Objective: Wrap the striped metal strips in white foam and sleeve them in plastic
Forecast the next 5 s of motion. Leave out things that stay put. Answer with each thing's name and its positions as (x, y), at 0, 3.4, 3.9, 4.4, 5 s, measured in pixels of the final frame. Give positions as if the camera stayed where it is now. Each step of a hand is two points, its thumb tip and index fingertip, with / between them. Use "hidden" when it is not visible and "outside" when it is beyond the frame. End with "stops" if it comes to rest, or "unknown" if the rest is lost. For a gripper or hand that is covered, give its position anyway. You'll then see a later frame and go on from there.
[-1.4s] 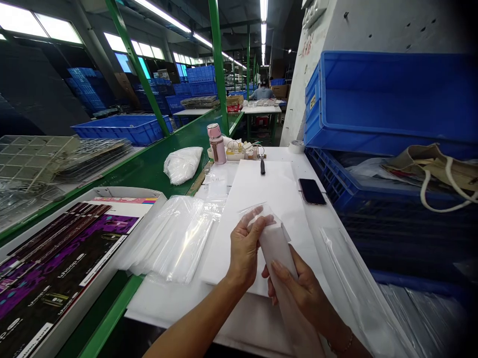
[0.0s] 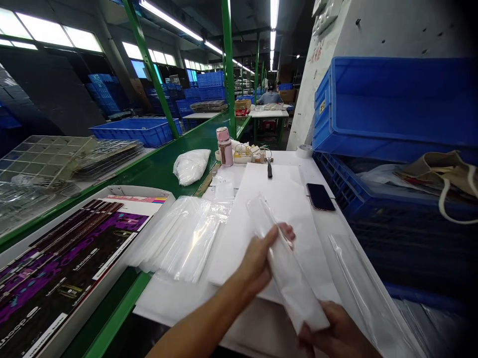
foam-wrapped strip in clear plastic sleeve: (288, 268) hidden hidden (327, 290) (307, 275)
right hand: (296, 326)/(300, 340) (316, 311)/(306, 307) unknown

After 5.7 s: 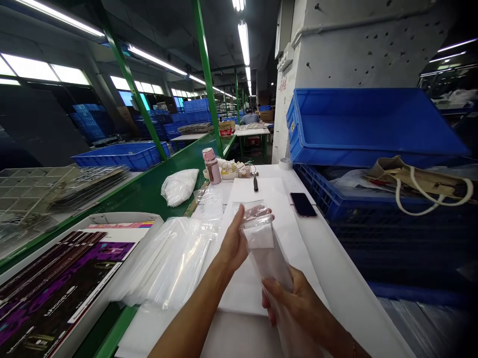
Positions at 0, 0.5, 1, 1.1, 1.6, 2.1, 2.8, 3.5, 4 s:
foam-wrapped strip in clear plastic sleeve: (276, 280) (280, 288) (275, 289) (271, 286) (263, 262) (256, 244) (264, 257) (275, 242) (275, 247)
left hand: (246, 209)/(263, 213) (266, 239)/(279, 239) (268, 230)/(278, 224) (263, 230)/(271, 224) (267, 246)/(272, 238) (276, 244)/(283, 239) (258, 194)/(244, 176) (272, 197)/(263, 173) (280, 204)/(274, 196)
right hand: (267, 272)/(268, 284) (265, 268)/(266, 287) (260, 270)/(260, 296) (264, 279)/(261, 297) (279, 296)/(285, 326) (286, 279)/(280, 271) (262, 183)/(264, 186) (296, 196)/(297, 202) (293, 204)/(292, 208)

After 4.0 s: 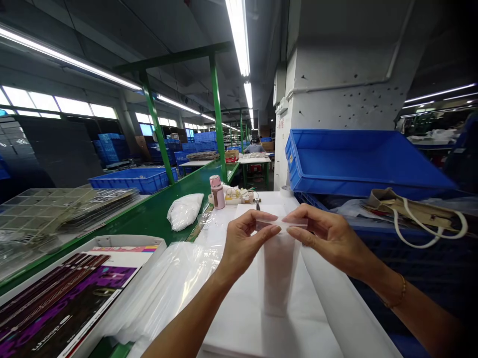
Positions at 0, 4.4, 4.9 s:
orange-striped metal strip: hidden (231, 191) (305, 192)
left hand: (280, 227)/(275, 221) (239, 252)/(233, 253) (292, 253)/(285, 252)
right hand: (291, 227)/(291, 231) (265, 300)/(259, 288) (286, 276)/(281, 285)

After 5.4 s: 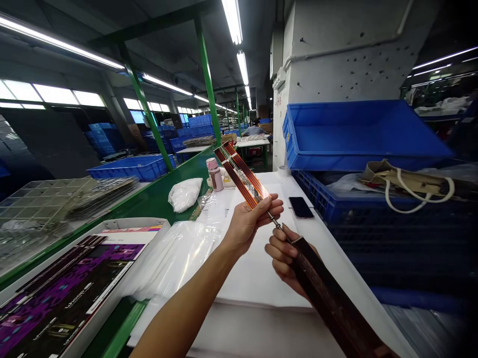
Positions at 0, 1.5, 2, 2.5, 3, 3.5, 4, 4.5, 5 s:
orange-striped metal strip: (243, 181) hidden (249, 115) (246, 114) (245, 120) (239, 112) (240, 120) (241, 123) (240, 131)
orange-striped metal strip: (332, 303) (265, 253) (256, 268) (274, 280) (276, 269) (273, 300) (269, 288) stops
right hand: (283, 225)/(284, 242) (227, 195)/(228, 199) (245, 209)/(264, 217) (253, 216)/(269, 223) (251, 230)/(273, 224) (253, 223)/(268, 229) (247, 225)/(272, 226) (250, 225)/(270, 231) (252, 223)/(276, 227)

